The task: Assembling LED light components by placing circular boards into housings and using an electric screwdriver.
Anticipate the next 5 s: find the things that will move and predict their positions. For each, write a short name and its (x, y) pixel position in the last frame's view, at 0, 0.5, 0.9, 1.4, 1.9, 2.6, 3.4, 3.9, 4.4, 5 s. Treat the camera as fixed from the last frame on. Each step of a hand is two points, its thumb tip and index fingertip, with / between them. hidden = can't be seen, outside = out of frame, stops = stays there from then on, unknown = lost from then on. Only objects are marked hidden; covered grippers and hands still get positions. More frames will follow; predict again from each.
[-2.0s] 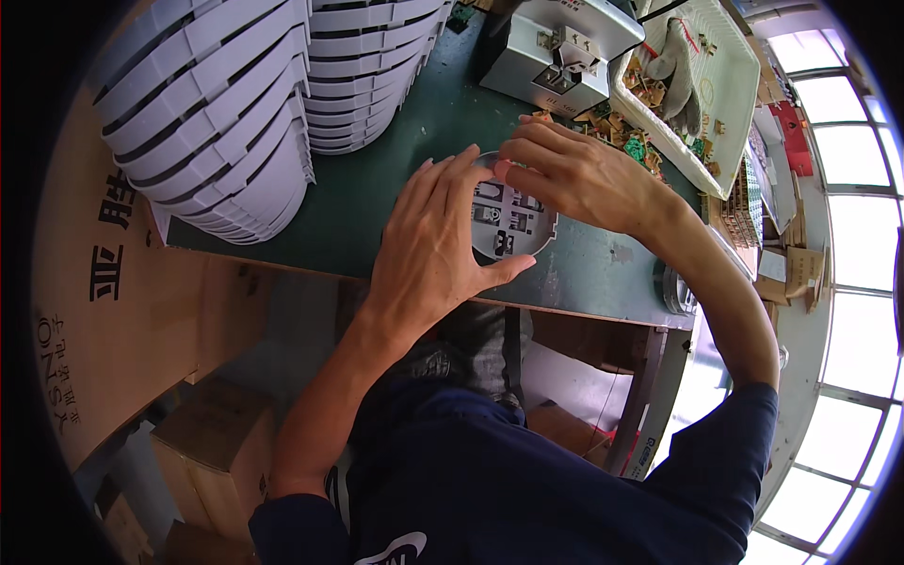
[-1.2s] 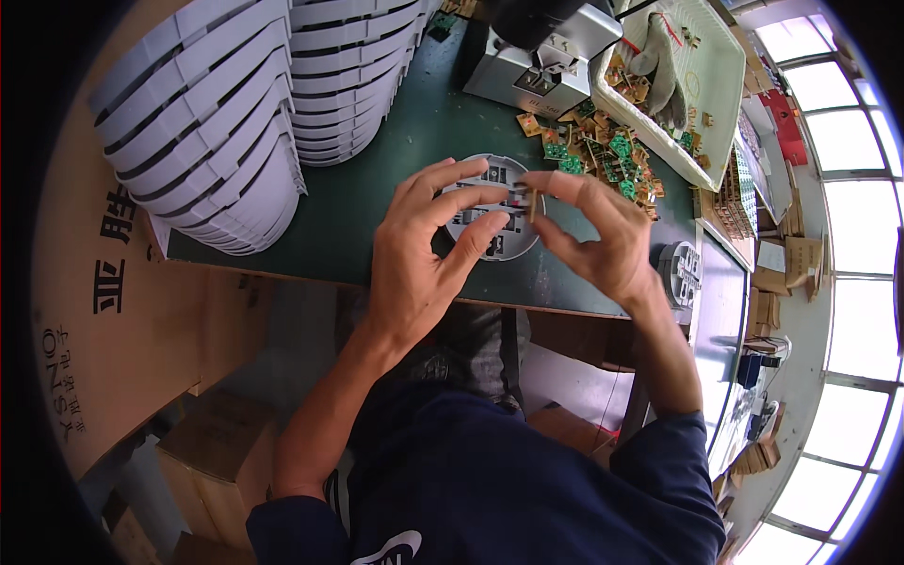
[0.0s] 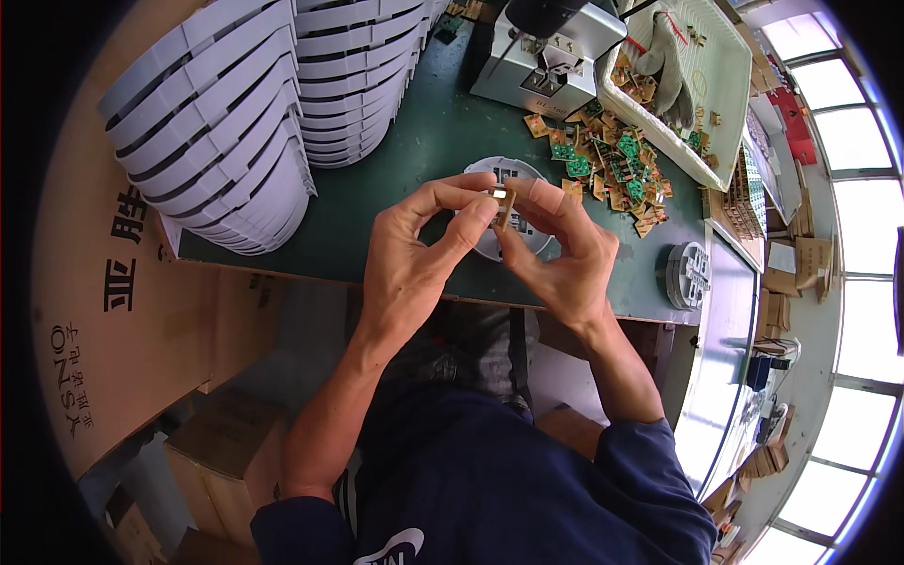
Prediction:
small green and tan circuit board: (504, 206) (504, 202) (507, 201) (518, 207) (524, 215) (539, 206) (532, 219) (524, 173) (503, 174) (504, 177)
left hand: (488, 205)/(491, 210) (485, 203)/(489, 201) (482, 217)/(485, 203) (496, 233)/(499, 215) (508, 240)/(506, 223) (500, 237)/(501, 213) (501, 241)/(502, 221) (520, 256)/(480, 161) (521, 258)/(481, 166) (518, 258)/(487, 174)
right hand: (497, 231)/(515, 180) (490, 239)/(508, 174) (494, 234)/(489, 185) (505, 239)/(502, 194) (516, 245)/(512, 197) (541, 230)/(520, 191) (537, 244)/(508, 204) (534, 192)/(536, 157) (523, 192)/(515, 162) (540, 223)/(521, 185)

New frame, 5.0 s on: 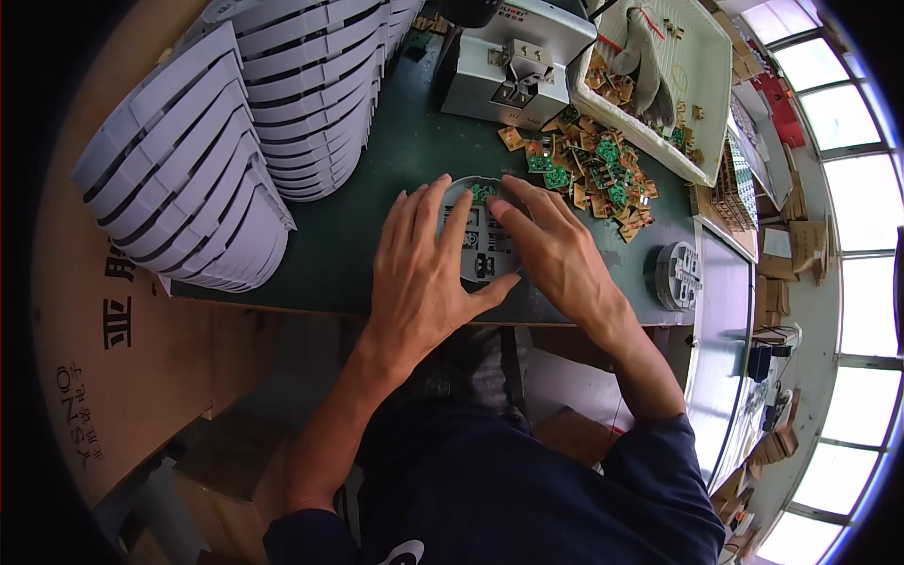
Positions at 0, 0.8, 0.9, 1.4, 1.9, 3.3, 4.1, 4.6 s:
round gray plastic housing: (477, 230) (488, 231) (489, 230) (486, 231) (484, 226) (493, 227) (567, 291) (635, 232)
small green and tan circuit board: (480, 195) (483, 194) (485, 192) (482, 197) (480, 195) (481, 193) (510, 236) hidden
black electric screwdriver: (470, 10) (474, 8) outside (645, 19) (611, 15) (593, 54) outside outside
left hand: (500, 275)/(463, 194) (509, 268)/(464, 193) (513, 270)/(465, 193) (509, 272)/(464, 197) (510, 271)/(464, 195) (504, 271)/(469, 188) (520, 329)/(482, 211) unknown
right hand: (521, 237)/(498, 202) outside unknown

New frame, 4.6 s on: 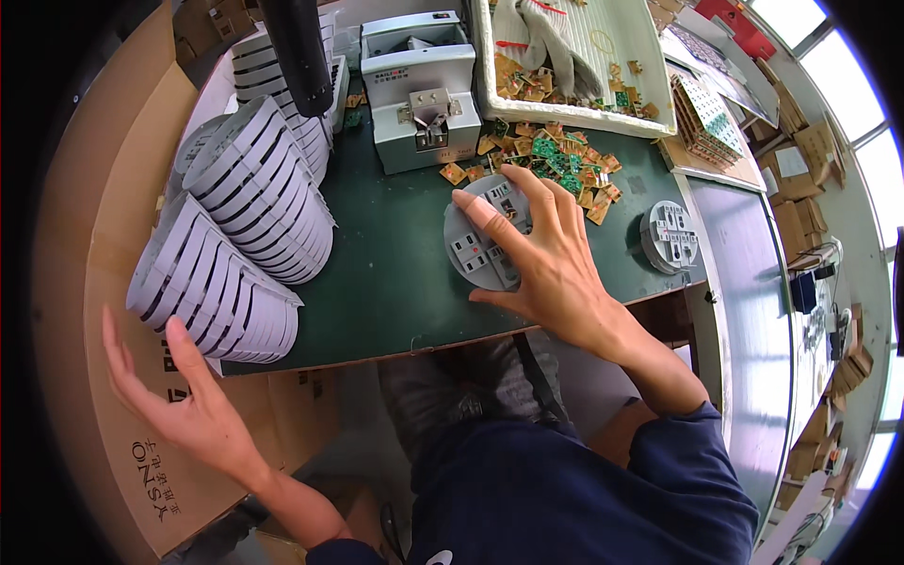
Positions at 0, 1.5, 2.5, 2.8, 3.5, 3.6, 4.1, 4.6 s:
round gray plastic housing: (497, 233) (742, 238) (678, 398) stops
round gray plastic housing: (671, 236) (731, 240) (708, 338) stops
round gray plastic housing: (158, 251) (156, 331) (432, 254) (421, 257) stops
small green and tan circuit board: hidden hidden hidden (504, 182) (494, 199) (490, 205) (499, 232) (505, 238)
left hand: (160, 321)/(115, 305) (169, 466)/(155, 417) (414, 288)/(412, 266) (439, 262)/(439, 234) (488, 202)/(493, 207) (487, 214)/(483, 212) (478, 247)/(475, 226) (475, 257)/(477, 234)
right hand: (488, 292)/(458, 199) (710, 261)/(744, 209) (482, 200)/(480, 176) (504, 191)/(501, 178) (511, 224)/(505, 186) (509, 228)/(499, 188) (506, 250)/(492, 216) (504, 257)/(487, 223)

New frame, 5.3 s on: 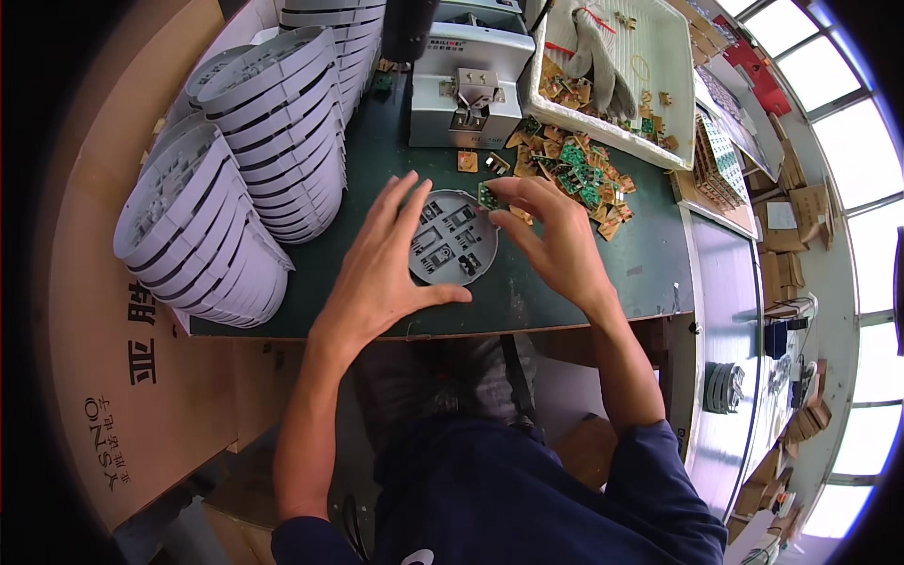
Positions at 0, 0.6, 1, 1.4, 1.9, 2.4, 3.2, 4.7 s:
small green and tan circuit board: (489, 196) (439, 208) stops
black electric screwdriver: (408, 28) (408, 28) (408, 28) (408, 28) (408, 28) (408, 28) outside (499, 59)
left hand: (465, 285)/(424, 187) (461, 290)/(418, 177) (459, 292)/(426, 197) (474, 293)/(426, 211) stops
right hand: (501, 216)/(496, 185) (457, 217)/(443, 190) (477, 241)/(457, 209) (489, 254)/(459, 214) (486, 255)/(460, 219) (513, 82)/(527, 39) outside (413, 107)/(436, 85)

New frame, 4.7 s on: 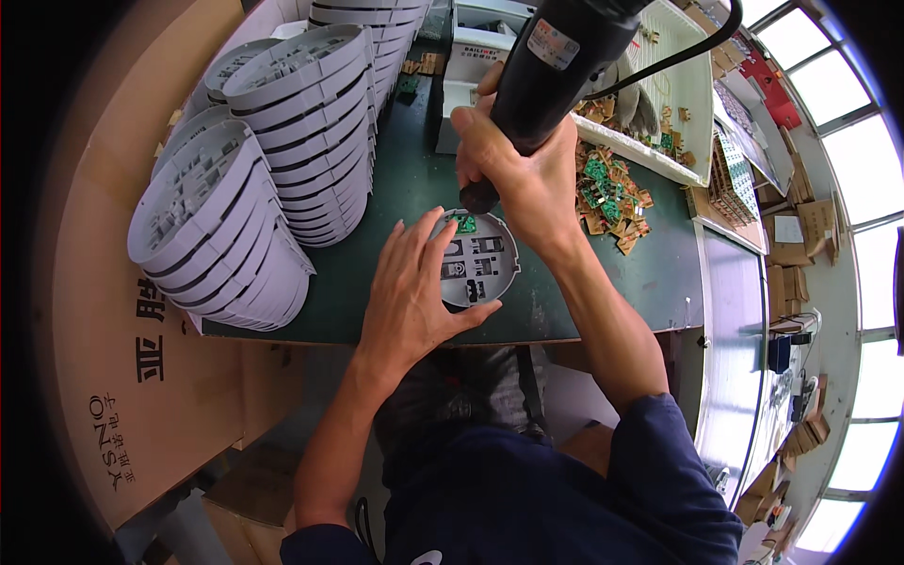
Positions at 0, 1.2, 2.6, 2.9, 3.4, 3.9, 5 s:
round gray plastic housing: (470, 258) (545, 262) (652, 270) (672, 268) stops
round gray plastic housing: (188, 191) (188, 191) (442, 250) (479, 246) (486, 244) stops
small green and tan circuit board: hidden hidden hidden hidden hidden (529, 190) (543, 235)
black electric screwdriver: (544, 78) outside stops
left hand: (492, 304)/(451, 221) (417, 354)/(337, 286) (409, 313)/(405, 304) (462, 296)/(461, 285) (459, 285)/(454, 253) (457, 282)/(458, 253) (535, 248)/(528, 239)
right hand: (450, 118)/(471, 96) (505, 315)/(528, 217) (606, 296)/(653, 236) (644, 285)/(678, 236) (542, 218)/(557, 199) (536, 211)/(532, 188) (542, 258)/(534, 224)

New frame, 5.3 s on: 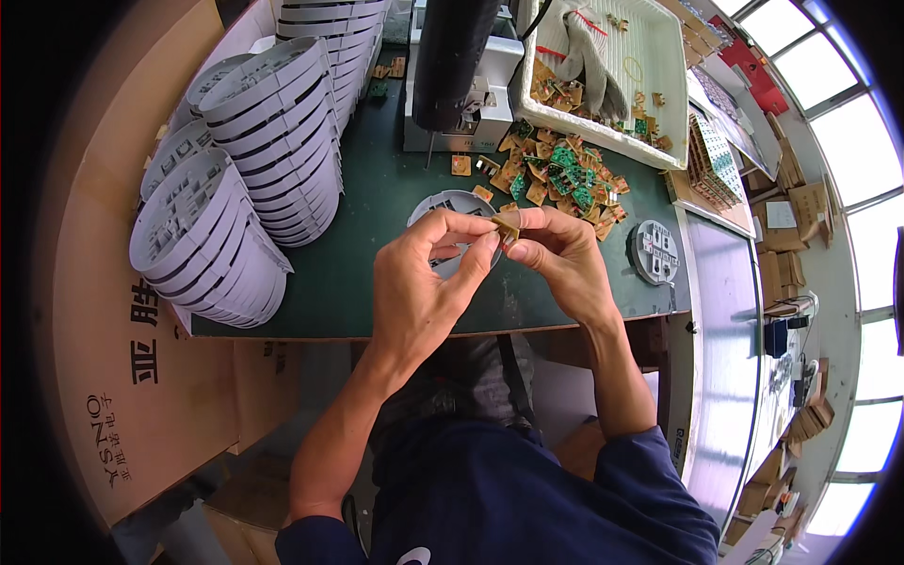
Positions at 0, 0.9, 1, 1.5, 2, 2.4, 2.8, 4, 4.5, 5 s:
round gray plastic housing: (453, 236) (453, 236) (454, 235) (453, 239) (452, 241) (457, 241) hidden hidden (453, 241) (442, 280)
small green and tan circuit board: (506, 225) (505, 218) (492, 202) (443, 208) (444, 209) (448, 210) hidden hidden (445, 209) (438, 223)
black electric screwdriver: (453, 59) (453, 59) (453, 59) (453, 59) (453, 59) (393, 36) (518, 16) (505, 73) (475, 68) (480, 9)
left hand: (492, 238)/(488, 229) (485, 268)/(459, 215) (480, 271)/(432, 197) (478, 280)/(425, 194) (478, 280)/(431, 209) (477, 284)/(433, 213) unknown
right hand: (507, 249)/(495, 219) (504, 243)/(493, 213) (494, 224)/(492, 194) (459, 217)/(451, 190) (476, 218)/(462, 183) outside outside (428, 89)/(443, 74) (405, 88)/(425, 66) (527, 113)/(466, 106)

